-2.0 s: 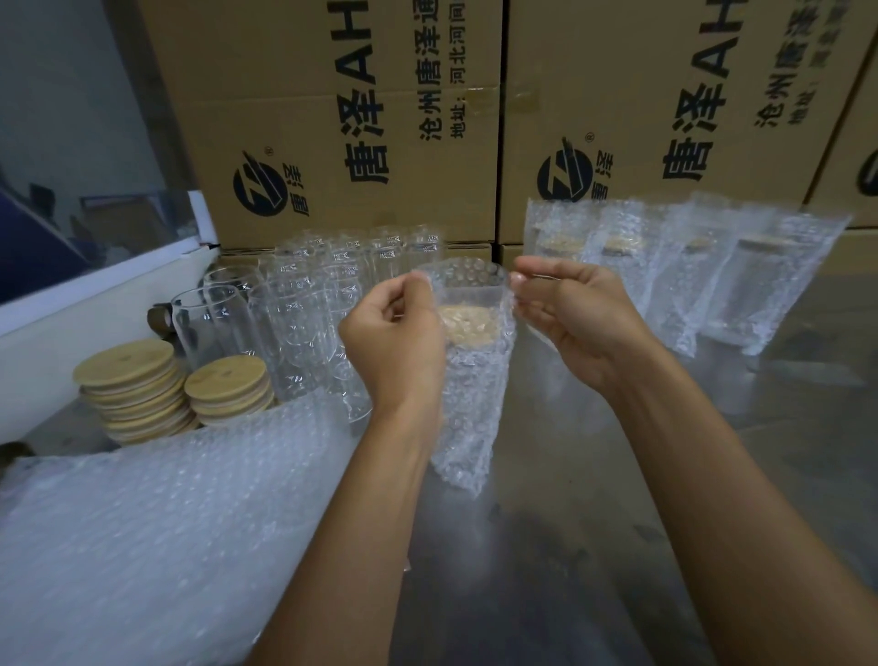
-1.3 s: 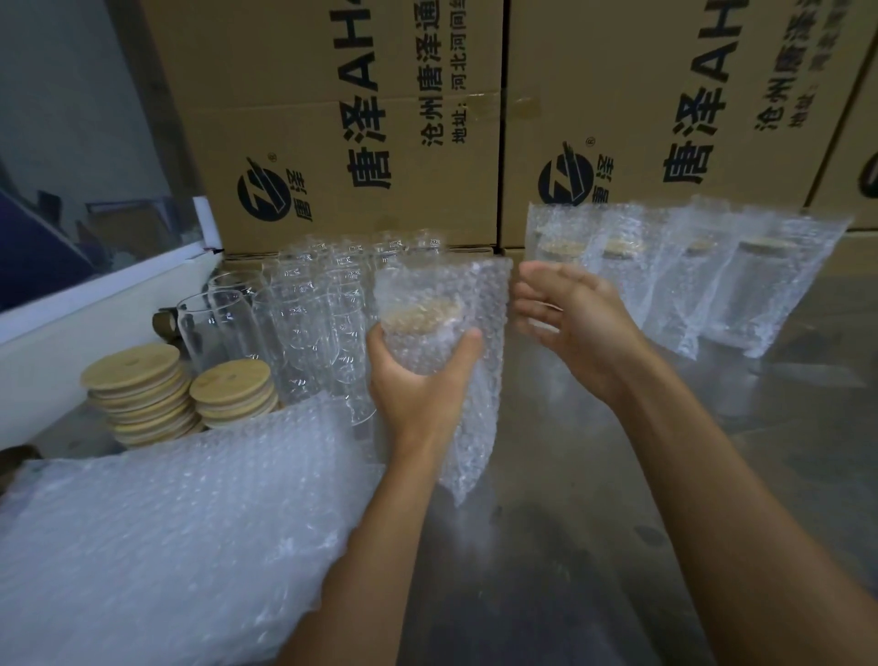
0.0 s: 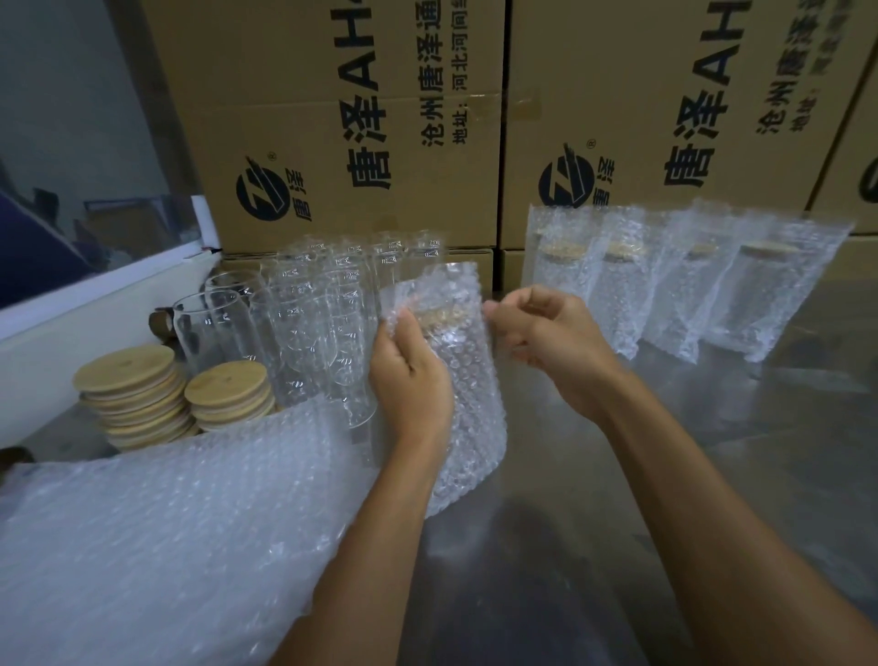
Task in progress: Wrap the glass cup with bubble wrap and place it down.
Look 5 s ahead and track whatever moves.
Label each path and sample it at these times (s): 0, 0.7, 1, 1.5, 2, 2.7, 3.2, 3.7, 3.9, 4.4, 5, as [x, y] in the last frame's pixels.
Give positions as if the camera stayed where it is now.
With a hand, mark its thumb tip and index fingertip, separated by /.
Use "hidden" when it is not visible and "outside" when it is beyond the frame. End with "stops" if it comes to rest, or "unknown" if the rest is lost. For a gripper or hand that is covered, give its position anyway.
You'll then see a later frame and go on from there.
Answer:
bubble-wrapped glass cup with wooden lid: [456, 384] [486, 383] [493, 387] [486, 384] [475, 380] [477, 377] [471, 342] [574, 335] [660, 332] [826, 327] [822, 316]
left hand: [397, 311]/[427, 332] [450, 318]/[420, 304] [479, 315]/[475, 316] [430, 302]/[423, 308] [396, 284]/[402, 320] [514, 345]/[454, 304] [515, 299]/[435, 269] [500, 407]/[479, 400] [502, 409]/[484, 407] [503, 414]/[493, 420] [507, 415]/[496, 423]
right hand: [481, 308]/[496, 317] [473, 318]/[469, 325] [497, 298]/[486, 315] [508, 281]/[492, 286] [512, 299]/[508, 301] [532, 269]/[531, 286] [478, 428]/[459, 370] [531, 386]/[535, 368] [592, 368]/[609, 357] [759, 365]/[836, 363] [747, 348]/[816, 342]

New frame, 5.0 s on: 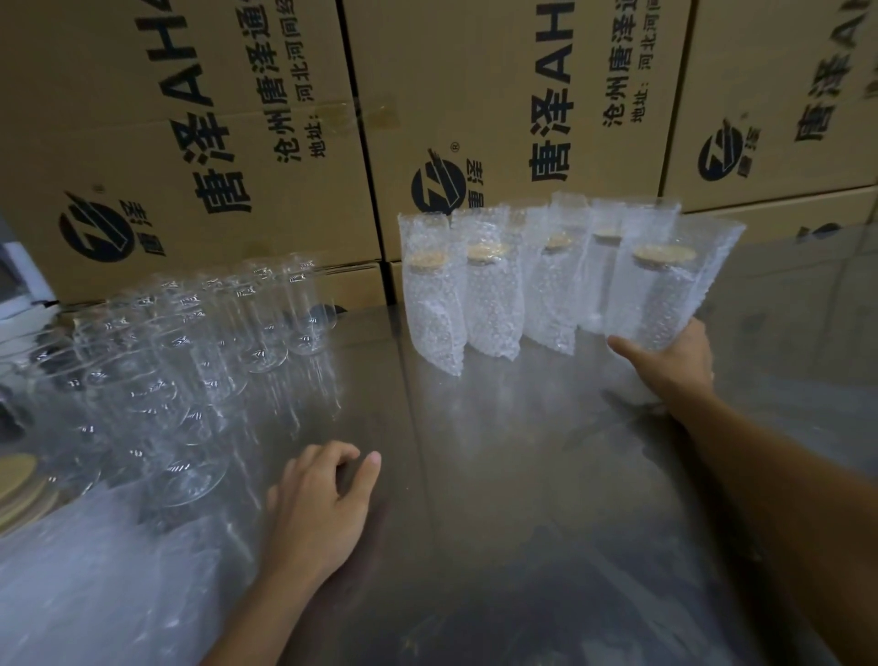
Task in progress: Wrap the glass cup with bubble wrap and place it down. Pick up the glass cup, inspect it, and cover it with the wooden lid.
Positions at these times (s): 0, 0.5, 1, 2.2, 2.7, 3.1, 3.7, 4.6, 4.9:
clear glass cup: [163, 438] [163, 438] [163, 438] [166, 439] [245, 395] [311, 382] [297, 394] [294, 405] [286, 396]
left hand: [369, 451]/[363, 460] [366, 455]/[360, 467] [365, 465]/[364, 479] [275, 474]/[277, 470] [290, 450]/[299, 455] [308, 445]/[261, 436] [320, 451]/[248, 429] [332, 439]/[235, 406] [335, 430]/[235, 408]
right hand: [608, 334]/[667, 319] [629, 368]/[668, 359] [470, 423]/[478, 425] [121, 418]/[142, 366] [184, 373]/[237, 367] [285, 356]/[336, 372] [239, 359]/[283, 299] [276, 326]/[280, 357] [238, 353]/[262, 316]

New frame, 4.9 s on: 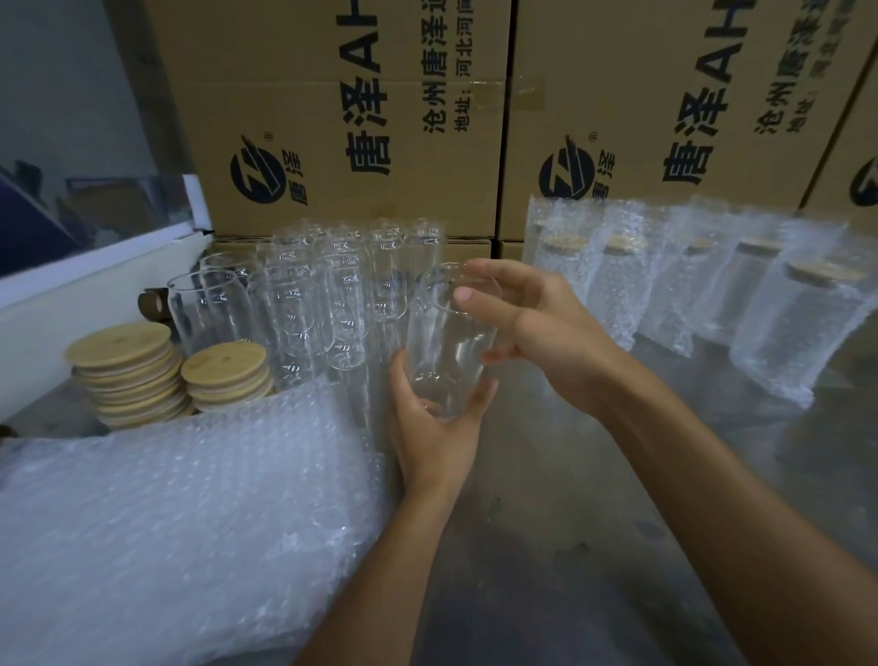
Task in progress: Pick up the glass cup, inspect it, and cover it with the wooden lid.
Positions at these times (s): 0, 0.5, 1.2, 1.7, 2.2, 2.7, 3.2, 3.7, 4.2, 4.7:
clear glass cup: [451, 339] [456, 343] [459, 343] [477, 339] [504, 324] [511, 365] [455, 352] [443, 353] [444, 355] [458, 352]
left hand: [495, 375]/[406, 341] [487, 378]/[404, 344] [496, 380]/[414, 345] [524, 388]/[455, 353] [551, 408]/[479, 338] [538, 395]/[454, 322] [512, 372]/[424, 329] [500, 371]/[400, 336] [493, 375]/[401, 336] [514, 378]/[409, 330]
right hand: [458, 289]/[462, 263] [494, 278]/[473, 285] [477, 288]/[474, 280] [486, 261]/[492, 254] [522, 249]/[530, 234] [517, 300]/[494, 334] [480, 290]/[455, 344] [435, 340]/[441, 294] [435, 329]/[444, 290] [454, 291]/[469, 309]

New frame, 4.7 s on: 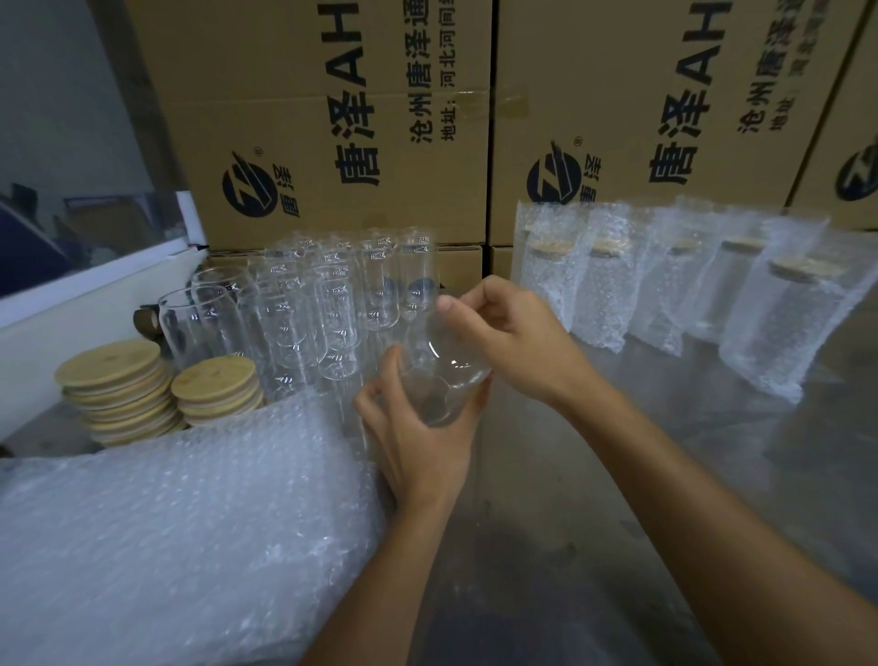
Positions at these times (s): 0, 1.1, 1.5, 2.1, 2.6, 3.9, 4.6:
clear glass cup: [443, 360] [445, 355] [436, 351] [452, 340] [469, 337] [483, 342] [480, 347]
left hand: [498, 384]/[396, 339] [408, 364]/[424, 351] [417, 366]/[420, 363] [417, 368]/[452, 374] [461, 362]/[456, 362] [450, 369]/[484, 393] [460, 365]/[494, 389]
right hand: [435, 300]/[452, 317] [450, 339]/[436, 323] [421, 382]/[437, 354] [419, 361]/[475, 275] [450, 318]/[490, 300] [479, 294]/[486, 297] [479, 294]/[487, 305]

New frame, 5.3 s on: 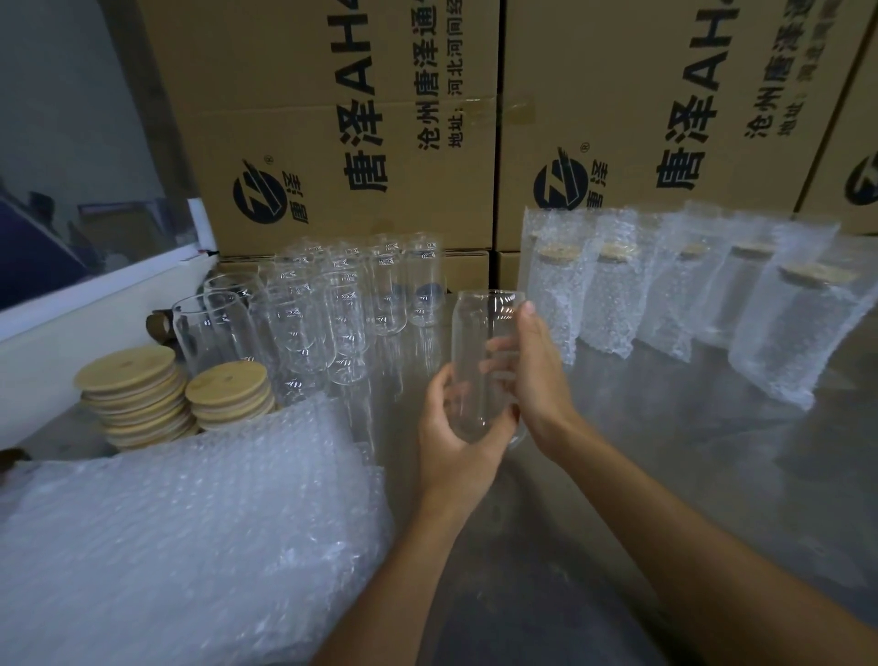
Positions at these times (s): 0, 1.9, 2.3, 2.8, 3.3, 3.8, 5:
clear glass cup: [488, 364] hidden hidden hidden [454, 369] [457, 374] [464, 374]
round wooden lid: [125, 367] [125, 367] [130, 370] [323, 314] [459, 304] [463, 315] [479, 315]
right hand: [525, 299]/[497, 318] [119, 406]/[137, 347] [87, 389]/[141, 360] [289, 339]/[318, 316] [439, 313]/[447, 299] [445, 323]/[446, 304] [443, 319]/[473, 302]

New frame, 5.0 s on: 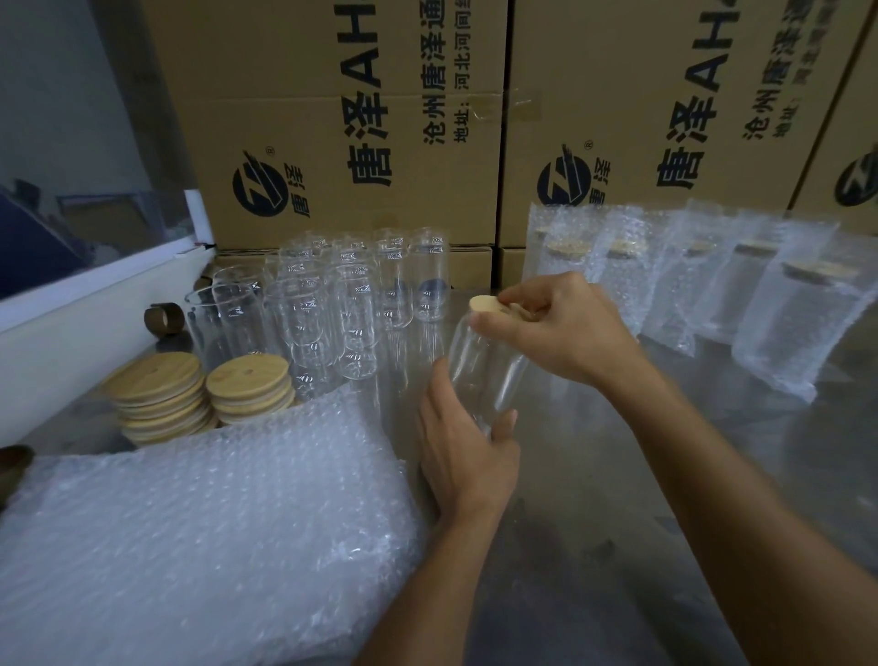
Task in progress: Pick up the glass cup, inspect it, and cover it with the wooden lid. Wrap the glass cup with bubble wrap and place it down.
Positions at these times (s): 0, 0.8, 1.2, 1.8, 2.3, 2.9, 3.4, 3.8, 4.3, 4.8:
clear glass cup: [487, 367] [498, 372] [512, 374] [510, 373] [516, 366] [538, 307] [531, 313] [521, 303] [514, 309] [525, 315]
round wooden lid: [502, 308] [502, 311] [514, 307] [515, 307] [522, 297] [590, 272] [575, 316] [567, 294] [556, 296] [574, 294]
bubble wrap pouch: [213, 525] [213, 525] [213, 525] [279, 518] [400, 404] [447, 380] [446, 374] [441, 377] [445, 375] [460, 386]
left hand: [509, 411]/[441, 356] [527, 407]/[448, 362] [497, 313]/[480, 324] [332, 426]/[318, 445] [391, 303]/[401, 318] [475, 303]/[462, 307] [464, 326]/[450, 318] [483, 326]/[448, 331] [484, 329]/[454, 344] [454, 317]/[453, 344]
right hand: [471, 310]/[495, 295] [476, 383]/[486, 327] [487, 375]/[496, 325] [490, 375]/[496, 322] [494, 404]/[505, 367] [527, 287]/[494, 327] [552, 281]/[494, 335] [555, 276]/[475, 323] [542, 282]/[484, 333] [535, 288]/[496, 341]

